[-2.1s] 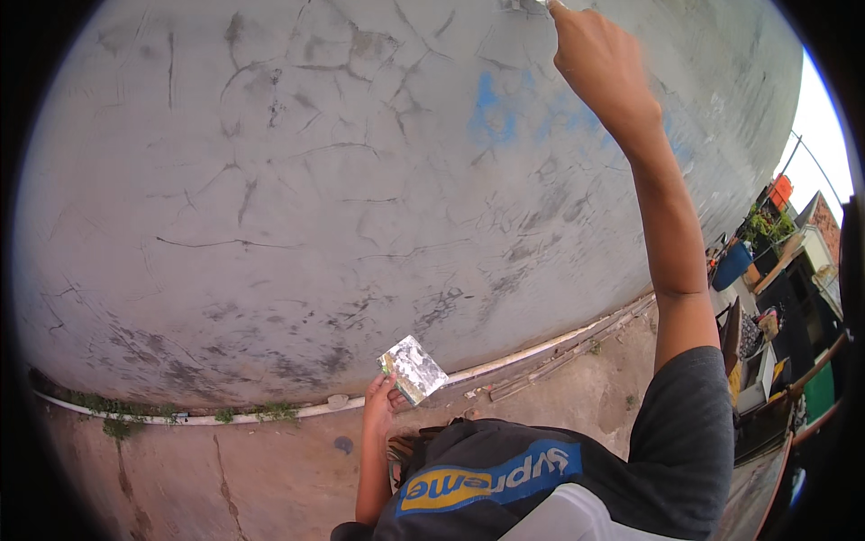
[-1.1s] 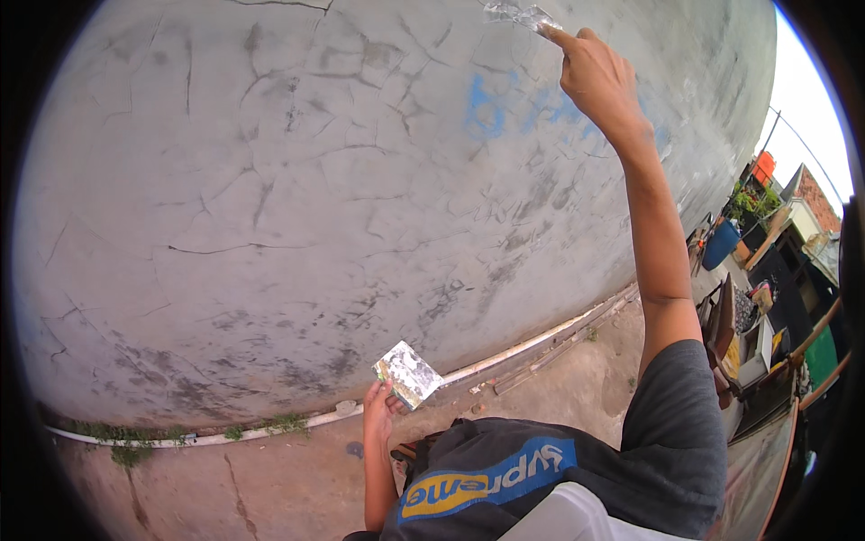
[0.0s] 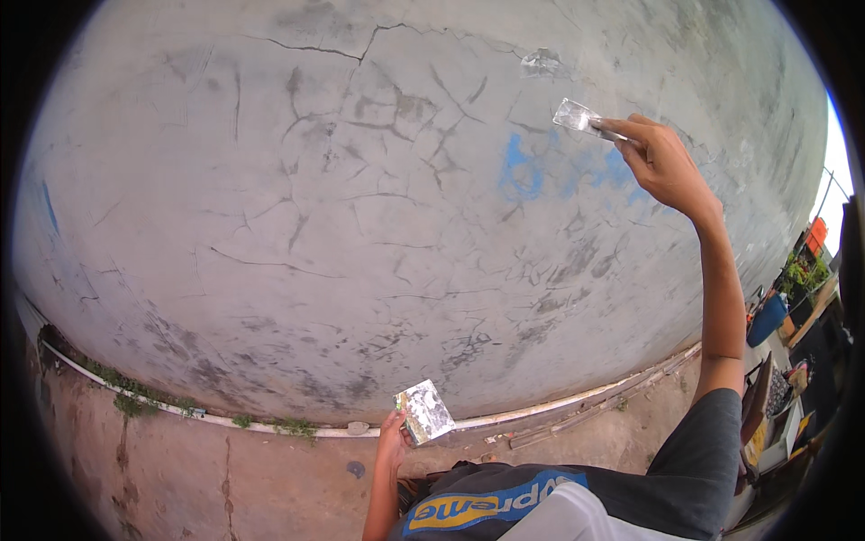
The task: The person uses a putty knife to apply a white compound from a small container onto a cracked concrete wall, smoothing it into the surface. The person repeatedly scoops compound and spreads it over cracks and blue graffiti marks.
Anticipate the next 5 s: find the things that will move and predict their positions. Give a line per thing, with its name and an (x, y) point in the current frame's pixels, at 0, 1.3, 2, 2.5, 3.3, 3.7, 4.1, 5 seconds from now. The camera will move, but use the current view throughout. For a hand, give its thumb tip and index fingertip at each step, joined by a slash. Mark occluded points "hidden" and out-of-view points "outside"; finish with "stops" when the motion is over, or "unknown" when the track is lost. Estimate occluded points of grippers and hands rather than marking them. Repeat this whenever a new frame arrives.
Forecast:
putty knife with wooden handle: (592, 123) (526, 84) (535, 44) (488, 50) (506, 424) (517, 426) (510, 414) (407, 426)
small square board smeared with white compound: (424, 413) (426, 412) (428, 413) (424, 413) (410, 420) (417, 416) (441, 422) (340, 437)
left hand: (402, 411)/(408, 408) (403, 411)/(410, 408) (406, 411)/(413, 407) (402, 413)/(407, 410) (394, 426)/(393, 420) (399, 425)/(397, 418) (418, 418)/(419, 414) (320, 435)/(321, 426)
right hand: (630, 141)/(605, 122) (544, 109)/(527, 89) (555, 65)/(539, 44) (512, 73)/(492, 50) (513, 427)/(504, 422) (520, 424)/(511, 426) (524, 409)/(506, 409) (424, 423)/(408, 424)

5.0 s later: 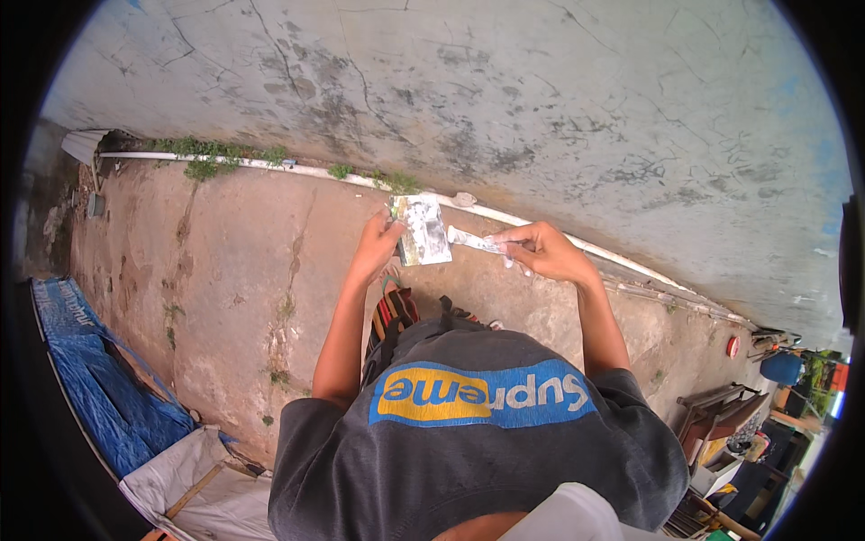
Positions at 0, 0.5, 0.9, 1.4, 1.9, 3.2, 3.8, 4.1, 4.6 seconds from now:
putty knife with wooden handle: (487, 245) (469, 50) (472, 28) (446, 40) (453, 23) (372, 203) (426, 151) (508, 19) (515, 31)
small square board smeared with white compound: (420, 229) (354, 191) (337, 175) (314, 159) (322, 156) (326, 151) (318, 148) (319, 154) (318, 157)
left hand: (402, 224)/(405, 213) (328, 185)/(337, 183) (319, 161)/(328, 161) (306, 141)/(316, 143) (317, 136)/(327, 140) (318, 132)/(331, 133) (310, 131)/(321, 129) (311, 136)/(321, 135) (310, 140)/(319, 138)
right hand: (503, 248)/(489, 242) (464, 75)/(472, 52) (450, 48)/(470, 32) (423, 59)/(442, 47) (436, 44)/(456, 28) (374, 207)/(378, 196) (424, 161)/(438, 146) (481, 49)/(501, 23) (503, 57)/(515, 27)

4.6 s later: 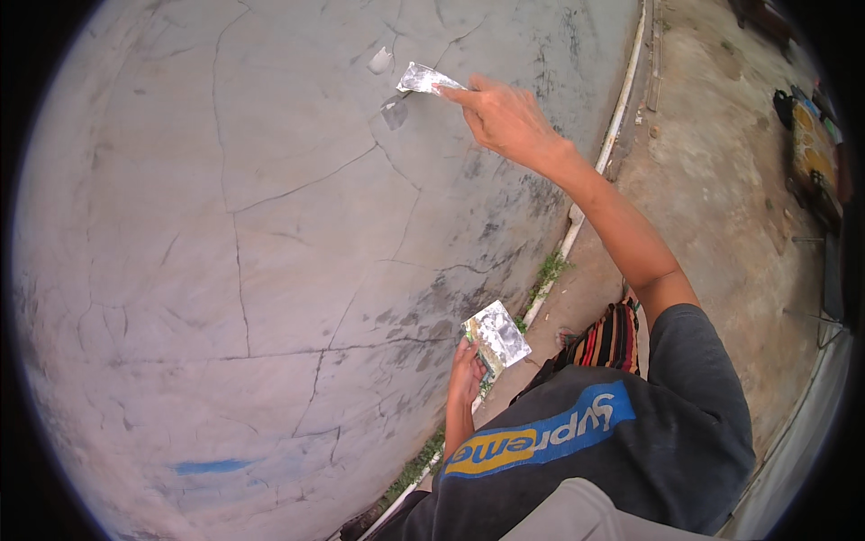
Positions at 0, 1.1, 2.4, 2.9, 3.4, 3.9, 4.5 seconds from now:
putty knife with wooden handle: (443, 85) (491, 299) (609, 318) (509, 326) (381, 281) (381, 305) (396, 289)
small square board smeared with white compound: (496, 338) (506, 330) (551, 365) (455, 408) (425, 437) (422, 429) (429, 419)
left hand: (476, 341)/(476, 332) (485, 337)/(486, 327) (536, 379)/(538, 367) (438, 417)/(436, 404) (408, 439)/(411, 433) (405, 428)/(406, 418) (413, 421)/(416, 411)
right hand: (470, 103)/(438, 84) (517, 300)/(489, 296) (617, 311)/(601, 313) (516, 324)/(496, 312) (383, 305)/(384, 279) (390, 327)/(387, 302) (405, 313)/(400, 285)

